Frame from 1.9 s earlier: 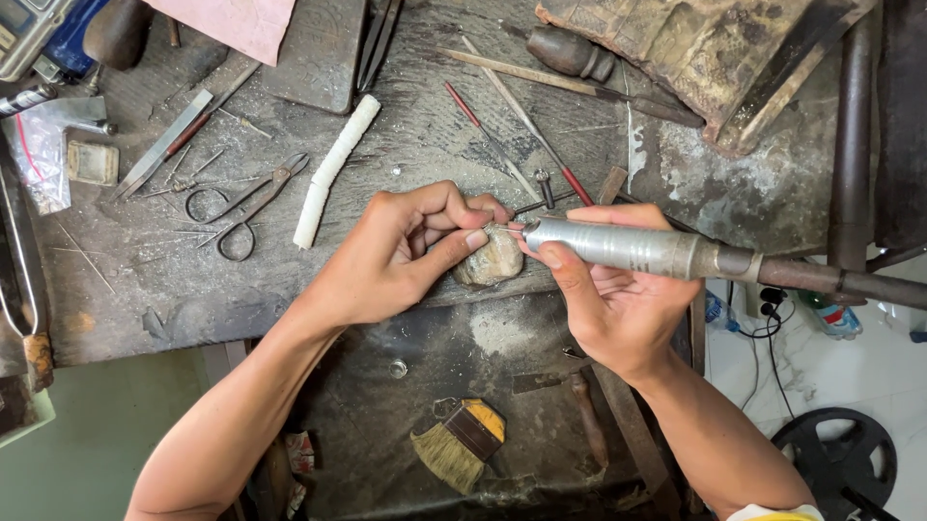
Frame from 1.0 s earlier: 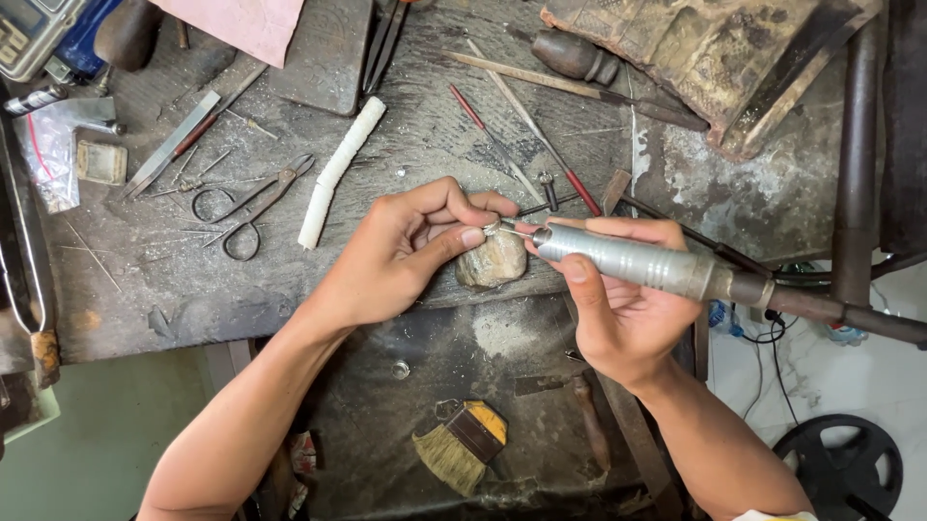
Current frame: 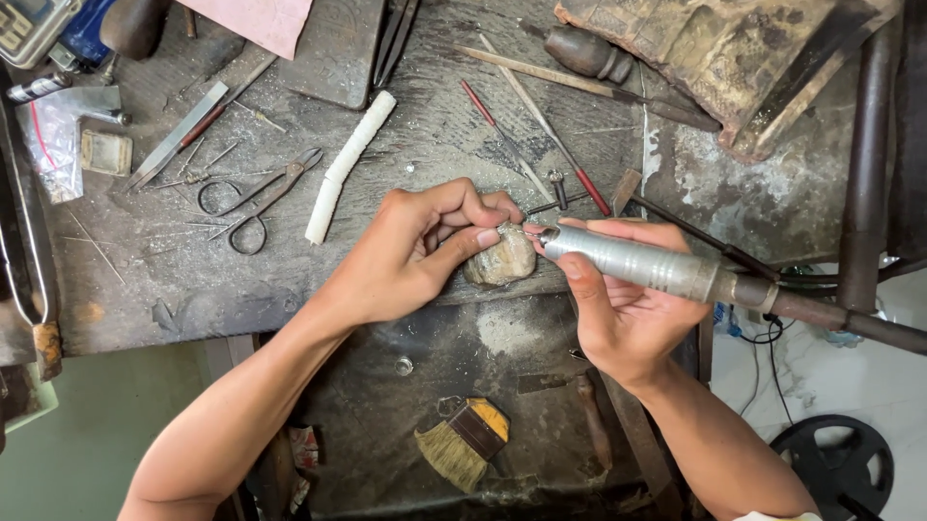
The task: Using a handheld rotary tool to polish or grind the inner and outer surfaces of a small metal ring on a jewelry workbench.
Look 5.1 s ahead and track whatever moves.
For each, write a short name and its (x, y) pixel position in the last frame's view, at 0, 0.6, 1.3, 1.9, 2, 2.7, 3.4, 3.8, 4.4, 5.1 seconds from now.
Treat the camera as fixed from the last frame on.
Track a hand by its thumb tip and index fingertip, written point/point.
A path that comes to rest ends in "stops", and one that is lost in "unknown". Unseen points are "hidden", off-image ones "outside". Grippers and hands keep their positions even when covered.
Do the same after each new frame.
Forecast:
silver rotary tool handpiece: (645, 265) (644, 267) (656, 274) (648, 276) (648, 276) (659, 271) (664, 271) (651, 284) (667, 285) (679, 267)
small silver ring: (503, 229) (505, 228) (502, 228) (499, 225) (500, 225) (497, 221) (460, 197) (460, 197) (460, 197) (503, 223)
white wax stick: (343, 165) (343, 165) (343, 165) (343, 165) (343, 165) (343, 165) (346, 151) (461, 251) (422, 212) (329, 170)
left hand: (495, 233)/(488, 239) (495, 233)/(491, 237) (492, 228)/(492, 233) (489, 230)/(496, 228) (490, 229)/(496, 227) (489, 235)/(493, 228) (353, 153)/(334, 146) (468, 246)/(472, 236) (425, 220)/(422, 201) (495, 232)/(507, 190)
right hand: (565, 256)/(596, 226) (557, 257)/(591, 225) (582, 263)/(613, 237) (575, 267)/(606, 238) (577, 267)/(606, 238) (586, 263)/(615, 231) (587, 261)/(621, 234) (576, 279)/(610, 245) (597, 276)/(628, 244) (614, 257)/(642, 227)

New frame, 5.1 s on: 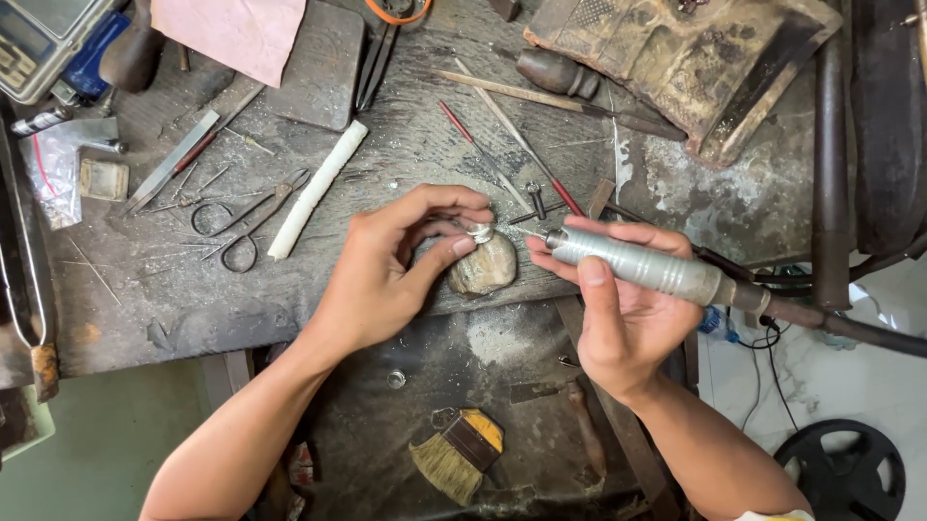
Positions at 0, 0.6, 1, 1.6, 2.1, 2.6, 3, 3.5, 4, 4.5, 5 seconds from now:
silver rotary tool handpiece: (647, 268) (644, 263) (627, 279) (618, 280) (603, 306) (613, 290) (613, 289) (614, 287) (605, 298) (606, 293) (608, 290)
left hand: (474, 241)/(483, 201) (474, 243)/(493, 230) (477, 244)/(472, 246) (478, 239)/(465, 246) stops
right hand: (586, 260)/(612, 231) (591, 265)/(614, 236) (570, 269)/(589, 245) (562, 268)/(585, 247) (532, 285)/(562, 250) (547, 278)/(577, 246) (550, 274)/(579, 244) (552, 274)/(580, 244) (527, 277)/(561, 245) (530, 276)/(559, 241) (532, 271)/(560, 238)

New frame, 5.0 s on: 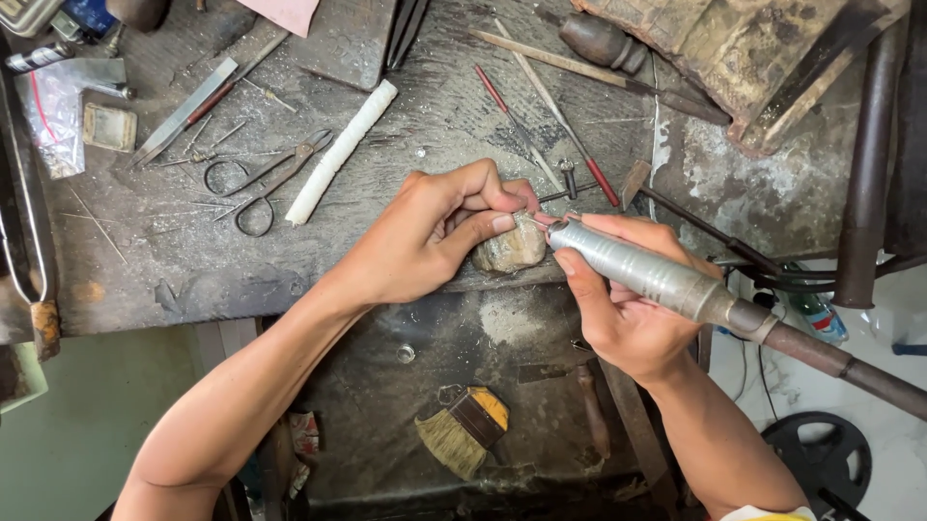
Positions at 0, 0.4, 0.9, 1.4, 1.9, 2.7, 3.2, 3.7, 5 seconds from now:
silver rotary tool handpiece: (646, 276) (659, 274) (651, 279) (648, 280) (642, 277) (655, 279) (655, 274) (656, 273) (669, 268)
small silver ring: (520, 217) (517, 209) (515, 210) (518, 213) (518, 216) (517, 214) (516, 200) stops
left hand: (512, 220)/(497, 223) (507, 207)/(501, 217) (506, 211)/(500, 217) (510, 218)/(500, 223) (507, 219)/(501, 226) (507, 216)/(506, 220) (508, 196)/(535, 190) (509, 225)/(527, 180) (510, 216)/(506, 189)
right hand: (566, 253)/(597, 220) (588, 259)/(620, 229) (582, 265)/(610, 231) (576, 263)/(605, 230) (563, 259)/(594, 227) (577, 261)/(611, 228) (577, 256)/(613, 226) (580, 259)/(606, 224) (594, 252)/(623, 219)

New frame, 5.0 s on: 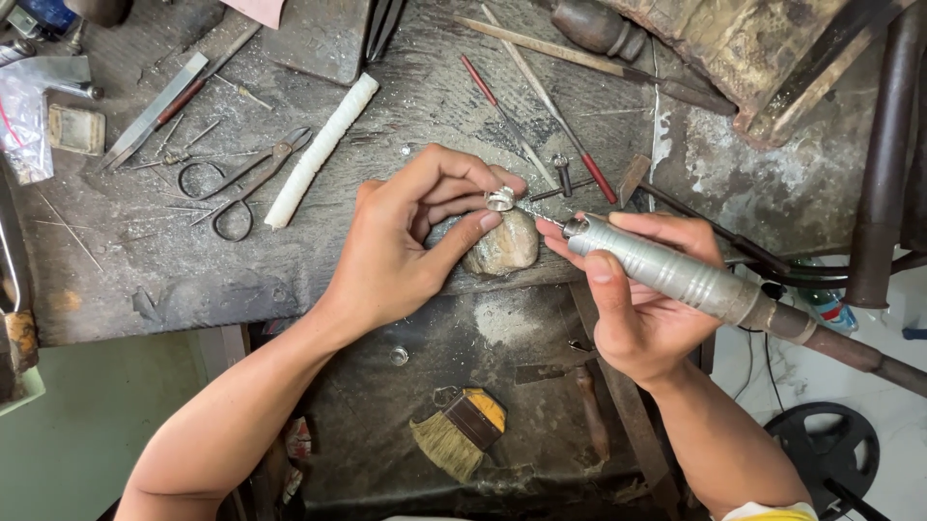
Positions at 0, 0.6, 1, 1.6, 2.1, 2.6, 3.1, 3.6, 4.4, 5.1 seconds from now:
silver rotary tool handpiece: (671, 274) (671, 274) (679, 276) (684, 277) (685, 277) (689, 278) (689, 280) stops
small silver ring: (501, 200) (451, 202) (415, 203) stops
left hand: (501, 219)/(495, 190) (470, 212)/(469, 209) (419, 263)/(439, 259) (455, 359)/(503, 346) (468, 360)/(495, 346) (483, 383)/(444, 410) (439, 402)/(504, 373) (461, 373)/(509, 358) (456, 384)/(511, 365) (438, 382)/(502, 376)
right hand: (590, 256)/(621, 221) (591, 258)/(620, 224) (595, 263)/(623, 226) (598, 263)/(628, 228) (601, 262)/(632, 225) (603, 264)/(635, 227) (606, 264)/(637, 229) (607, 265)/(639, 229) (604, 265)/(634, 229) (601, 267)/(630, 233)

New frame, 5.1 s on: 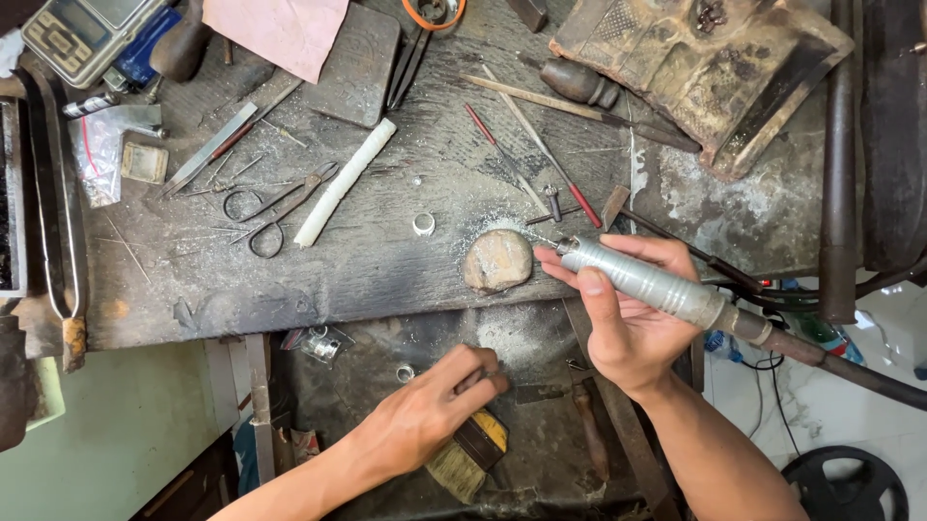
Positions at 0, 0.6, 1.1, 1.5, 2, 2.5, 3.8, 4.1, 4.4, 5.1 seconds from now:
silver rotary tool handpiece: (652, 285) (651, 286) (644, 286) (627, 304) (613, 312) (639, 295) (681, 257) stops
small silver ring: (423, 224) (423, 224) (423, 224) (423, 224) (423, 224) (423, 224) (509, 231) (510, 232) (510, 232) (501, 223)
white wax stick: (345, 182) (345, 182) (344, 180) (448, 259) (467, 283) (344, 200) (329, 190) stops
left hand: (441, 393)/(500, 385) (495, 408)/(507, 386) (358, 194)/(328, 165) (441, 275)/(446, 260) (467, 285)/(475, 284) (347, 205)/(335, 197) (502, 234)/(519, 223) (500, 234)/(515, 225) (501, 234)/(515, 225) (492, 208)/(520, 208)
right hand: (582, 275)/(607, 246) (584, 277)/(607, 246) (579, 280)/(604, 249) (570, 300)/(589, 265) (555, 312)/(573, 272) (577, 291)/(601, 255) (651, 246)/(666, 230) stops

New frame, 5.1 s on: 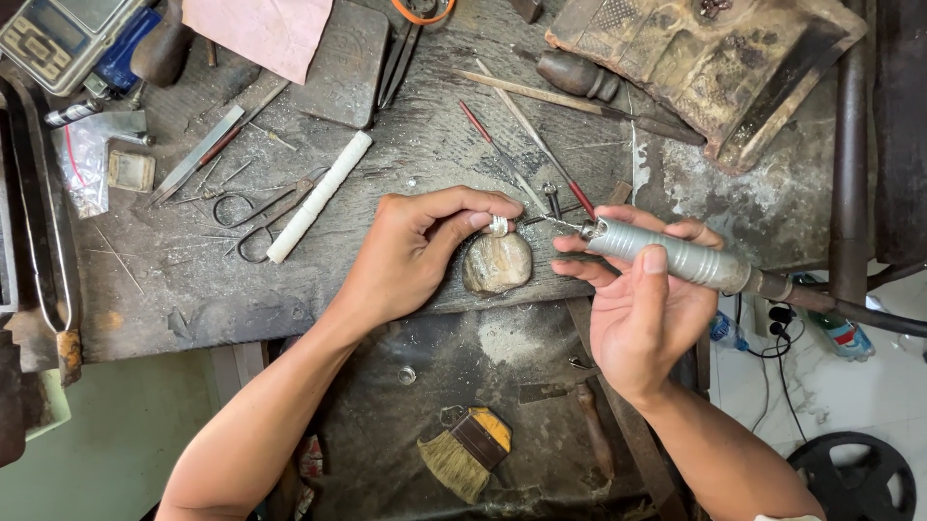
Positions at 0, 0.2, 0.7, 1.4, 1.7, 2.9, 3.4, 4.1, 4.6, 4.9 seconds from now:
silver rotary tool handpiece: (681, 259) (680, 259) (647, 266) (640, 276) stops
left hand: (488, 212)/(517, 210) (488, 212)/(517, 210) (491, 242)/(491, 242) (491, 242)/(484, 249) (494, 244)/(470, 253) (493, 242)/(472, 249) (493, 242)/(475, 250) (494, 240)/(476, 249) (494, 244)/(490, 249) (494, 244)/(488, 250)
right hand: (647, 249)/(663, 231) (646, 250)/(663, 229) (600, 262)/(613, 238) (584, 266)/(612, 245) (583, 269)/(616, 249) (577, 267)/(611, 246) (579, 265)/(611, 245) (579, 264)/(612, 244) (563, 263)/(592, 237) (564, 260)/(588, 237)

